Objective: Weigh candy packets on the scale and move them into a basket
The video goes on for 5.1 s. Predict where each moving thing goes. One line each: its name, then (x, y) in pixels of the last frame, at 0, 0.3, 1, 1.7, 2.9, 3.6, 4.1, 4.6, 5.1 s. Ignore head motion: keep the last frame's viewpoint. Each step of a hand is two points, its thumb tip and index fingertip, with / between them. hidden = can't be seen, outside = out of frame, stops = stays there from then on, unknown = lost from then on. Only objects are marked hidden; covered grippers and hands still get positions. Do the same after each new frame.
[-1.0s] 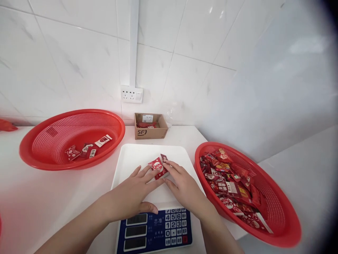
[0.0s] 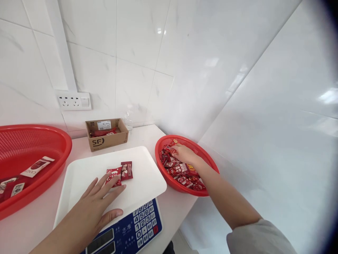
red and white candy packet: (114, 176) (114, 176) (114, 176) (114, 176) (107, 189) (106, 191) (106, 191) (106, 191) (106, 194)
yellow and red candy packet: hidden hidden (140, 148) (116, 169) (114, 166) stops
left hand: (119, 209)/(126, 187) (116, 206)/(120, 187) (109, 205)/(114, 187) (107, 205)/(115, 187) (104, 197)/(108, 181) (105, 198)/(110, 183) (104, 199)/(112, 184) (95, 196)/(105, 180) (107, 197)/(112, 184)
right hand: (173, 154)/(170, 148) (174, 157)/(174, 152) (144, 149)/(140, 147) (125, 188)/(117, 169) (168, 162)/(169, 159) (162, 163)/(162, 160) (161, 161)/(162, 157) unknown

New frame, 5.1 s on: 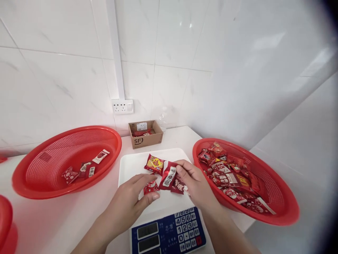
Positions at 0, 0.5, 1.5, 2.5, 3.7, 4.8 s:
red and white candy packet: (151, 188) (150, 182) (148, 180) (145, 185) (149, 183) (149, 183)
dark red candy packet: (179, 186) (179, 186) (174, 182) (171, 173) stops
red candy packet with white label: (169, 176) (163, 185) (161, 184) stops
left hand: (156, 191)/(158, 180) (157, 201)/(159, 192) (160, 214)/(166, 189) (133, 187)/(153, 181) (148, 189)/(158, 179) (137, 181)/(142, 168)
right hand: (175, 165)/(169, 167) (168, 174)/(166, 181) (169, 182)/(160, 174) (177, 179)/(166, 175) (175, 180)/(167, 174) (163, 199)/(157, 185)

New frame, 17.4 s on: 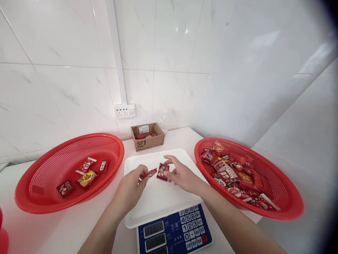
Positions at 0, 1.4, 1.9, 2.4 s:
left hand: (146, 176)/(147, 178) (154, 188)/(159, 176) (146, 176)/(149, 166) (149, 177)/(149, 167)
right hand: (164, 171)/(163, 159) (166, 180)/(156, 169) (199, 158)/(193, 151) (211, 179)/(200, 173)

